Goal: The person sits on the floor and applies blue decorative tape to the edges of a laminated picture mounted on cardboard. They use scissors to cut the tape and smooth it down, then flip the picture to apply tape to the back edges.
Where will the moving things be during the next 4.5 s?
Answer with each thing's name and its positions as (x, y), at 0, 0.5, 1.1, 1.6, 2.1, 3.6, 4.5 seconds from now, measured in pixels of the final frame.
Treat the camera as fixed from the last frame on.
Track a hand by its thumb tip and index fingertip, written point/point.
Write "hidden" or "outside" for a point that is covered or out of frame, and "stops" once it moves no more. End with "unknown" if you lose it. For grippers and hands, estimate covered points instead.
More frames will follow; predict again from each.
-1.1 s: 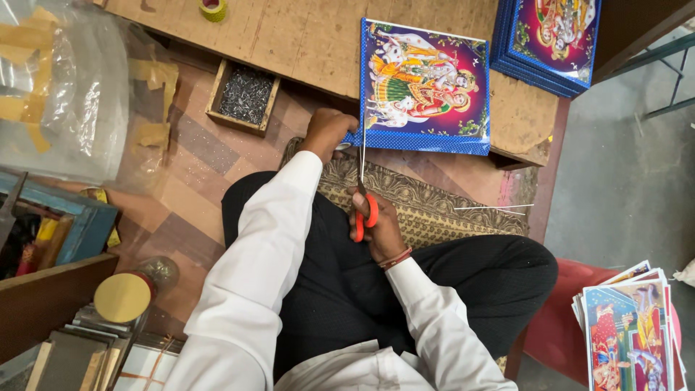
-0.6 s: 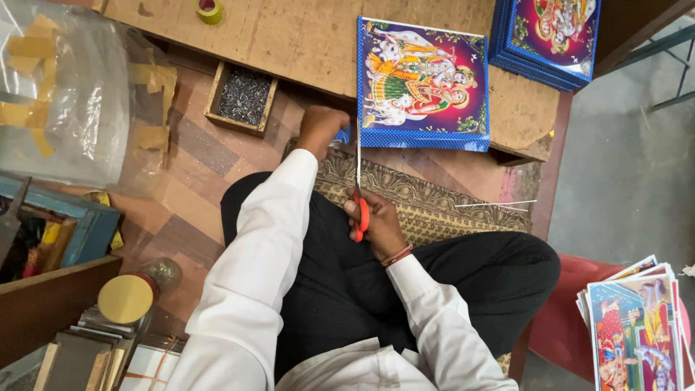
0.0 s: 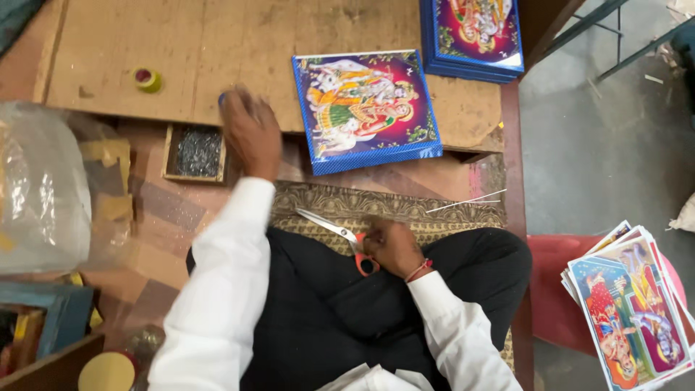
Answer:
laminated deity picture with blue taped edges: (367, 111) (381, 132) (392, 134) (362, 145) (357, 150) (356, 153) (372, 159)
left hand: (268, 105)/(253, 99) (328, 160)/(334, 153) (321, 131)/(294, 103) (311, 133)/(303, 120) (290, 119)/(287, 124) (312, 109)/(304, 129) (304, 114)/(297, 125)
right hand: (361, 243)/(363, 218) (326, 220)/(340, 190) (459, 145)/(465, 128) (425, 137)/(424, 129) (432, 131)/(431, 136) (369, 124)/(382, 132) (320, 163)/(310, 135)

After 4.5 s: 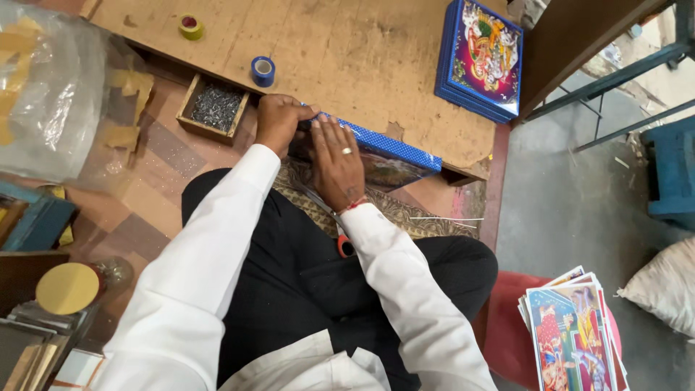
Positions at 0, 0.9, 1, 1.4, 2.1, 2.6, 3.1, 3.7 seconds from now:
laminated deity picture with blue taped edges: (371, 155) (351, 151) (352, 153) (364, 156) (357, 152) (357, 152) (367, 136) (349, 153)
left hand: (318, 104)/(309, 113) (306, 109)/(285, 91) (308, 113)/(296, 101) (361, 148)/(365, 145) (322, 117)/(290, 95) (302, 99)/(301, 100) (328, 38)/(327, 38) (362, 19)/(353, 24)
right hand: (322, 152)/(320, 123) (383, 155)/(384, 142) (381, 157)/(383, 144) (377, 159)/(375, 145) (412, 155)/(429, 151) (433, 154)/(422, 152) (455, 132)/(454, 128) (427, 169)/(422, 168)

